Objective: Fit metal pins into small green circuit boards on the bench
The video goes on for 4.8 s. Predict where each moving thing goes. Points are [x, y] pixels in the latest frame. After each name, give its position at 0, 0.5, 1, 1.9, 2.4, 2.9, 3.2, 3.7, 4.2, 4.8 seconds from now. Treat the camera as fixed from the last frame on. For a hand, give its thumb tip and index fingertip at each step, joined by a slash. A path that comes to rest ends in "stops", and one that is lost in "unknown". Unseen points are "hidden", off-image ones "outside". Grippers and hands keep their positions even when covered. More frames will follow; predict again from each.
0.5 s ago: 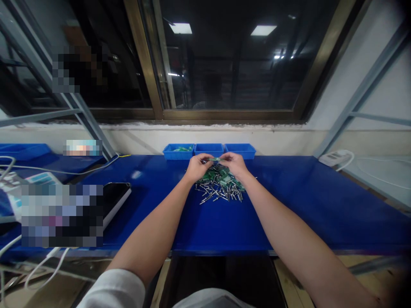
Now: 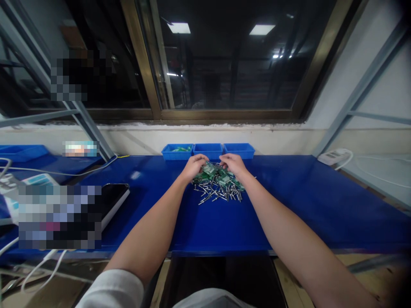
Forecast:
small green circuit board: [209, 168] [176, 147] [174, 146] [174, 146] [174, 146] [174, 146] [174, 146] [174, 146] [174, 146] hidden
small green circuit board: hidden hidden [223, 173] [223, 173] [224, 174] [221, 162] [214, 160] [212, 160] [207, 158] [176, 147]
thin metal pin: hidden hidden hidden hidden hidden hidden hidden [218, 161] [219, 160] [226, 149]
left hand: [205, 163]/[208, 161] [190, 152]/[184, 145] [204, 162]/[205, 159] [217, 168]/[217, 167] [219, 176]/[218, 171] [215, 165]/[214, 162] [211, 162]/[212, 159] [209, 161]/[211, 159] [205, 157]/[203, 151] [186, 153]/[176, 145]
right hand: [219, 157]/[220, 159] [219, 159]/[219, 163] [225, 169]/[226, 166] [223, 167]/[222, 165] [225, 174]/[232, 169] [224, 158]/[227, 157] [221, 161]/[221, 158] [219, 163]/[219, 160] [218, 159]/[220, 163] [226, 153]/[225, 161]

